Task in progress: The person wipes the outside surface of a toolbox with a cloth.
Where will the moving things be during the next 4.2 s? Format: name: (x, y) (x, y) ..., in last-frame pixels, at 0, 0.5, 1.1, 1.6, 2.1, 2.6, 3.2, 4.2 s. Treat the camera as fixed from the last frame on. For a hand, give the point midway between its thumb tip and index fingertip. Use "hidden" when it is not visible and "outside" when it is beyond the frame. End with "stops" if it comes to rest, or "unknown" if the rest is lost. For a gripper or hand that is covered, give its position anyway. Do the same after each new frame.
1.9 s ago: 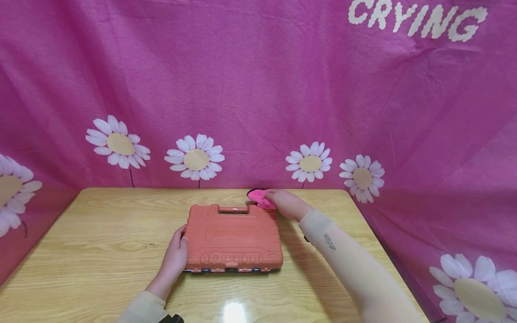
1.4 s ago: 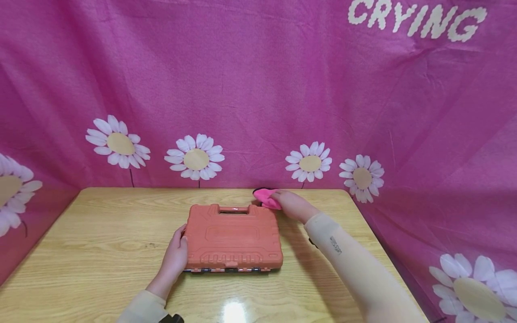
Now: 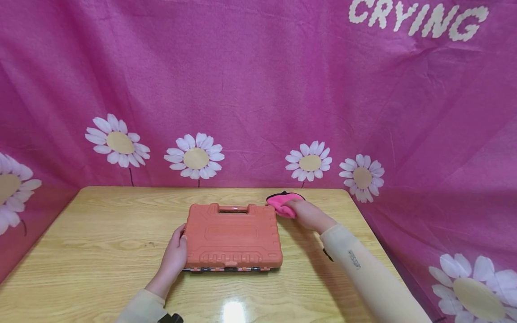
pink cloth with black trim: (284, 204) (285, 208) (285, 216) (284, 216) (289, 223) (292, 234) (294, 246) (298, 259)
right hand: (279, 201) (280, 214) (285, 207) (278, 206) (283, 217) (288, 230) (291, 244) (293, 257)

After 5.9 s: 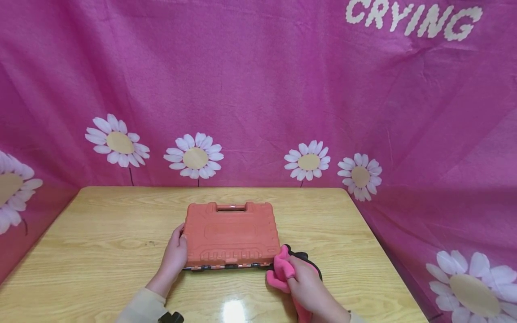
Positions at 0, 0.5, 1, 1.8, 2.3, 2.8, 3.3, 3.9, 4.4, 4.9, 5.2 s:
pink cloth with black trim: (288, 273) (277, 280) (260, 283) (229, 287) (211, 288) (203, 290) (202, 290) (210, 290) (233, 284) (244, 260) (262, 238)
right hand: (282, 263) (273, 266) (259, 276) (234, 281) (211, 280) (204, 280) (202, 280) (218, 283) (236, 263) (256, 235) (280, 215)

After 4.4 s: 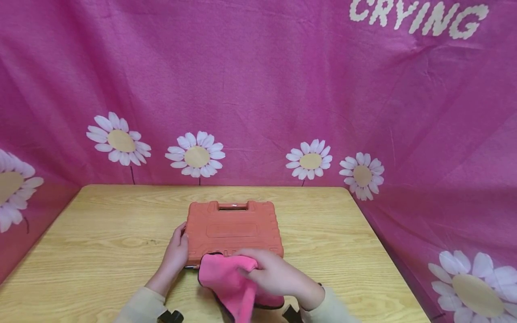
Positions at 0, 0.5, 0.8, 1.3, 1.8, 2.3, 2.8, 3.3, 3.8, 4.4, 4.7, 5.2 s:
pink cloth with black trim: (235, 284) (246, 259) (264, 237) (291, 219) (310, 213) (314, 214) stops
right hand: (238, 263) (258, 234) (282, 214) (310, 201) (326, 200) (331, 202) stops

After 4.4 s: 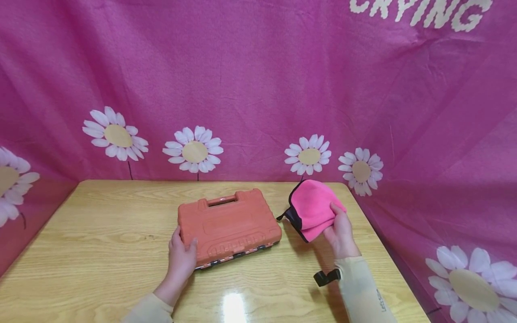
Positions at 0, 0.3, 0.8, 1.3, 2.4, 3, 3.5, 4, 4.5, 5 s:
left hand: (192, 230) (193, 229) (190, 213) (196, 208) (189, 225) (196, 235) (203, 237) (207, 241) stops

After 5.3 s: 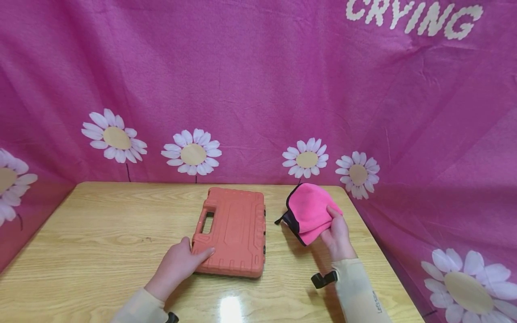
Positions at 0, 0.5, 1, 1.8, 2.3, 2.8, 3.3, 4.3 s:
left hand: (209, 243) (212, 232) (213, 239) (210, 243) (211, 242) (210, 239) (198, 217) (208, 216)

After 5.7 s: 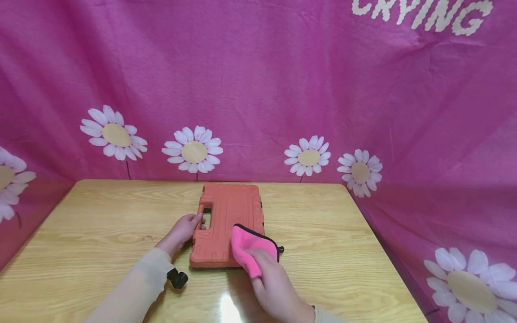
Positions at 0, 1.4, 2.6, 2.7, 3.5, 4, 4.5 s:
pink cloth with black trim: (253, 249) (228, 267) (272, 269) (274, 268) (287, 267) (282, 267) (297, 266)
right hand: (248, 255) (218, 279) (256, 280) (257, 280) (267, 278) (273, 275) (291, 247)

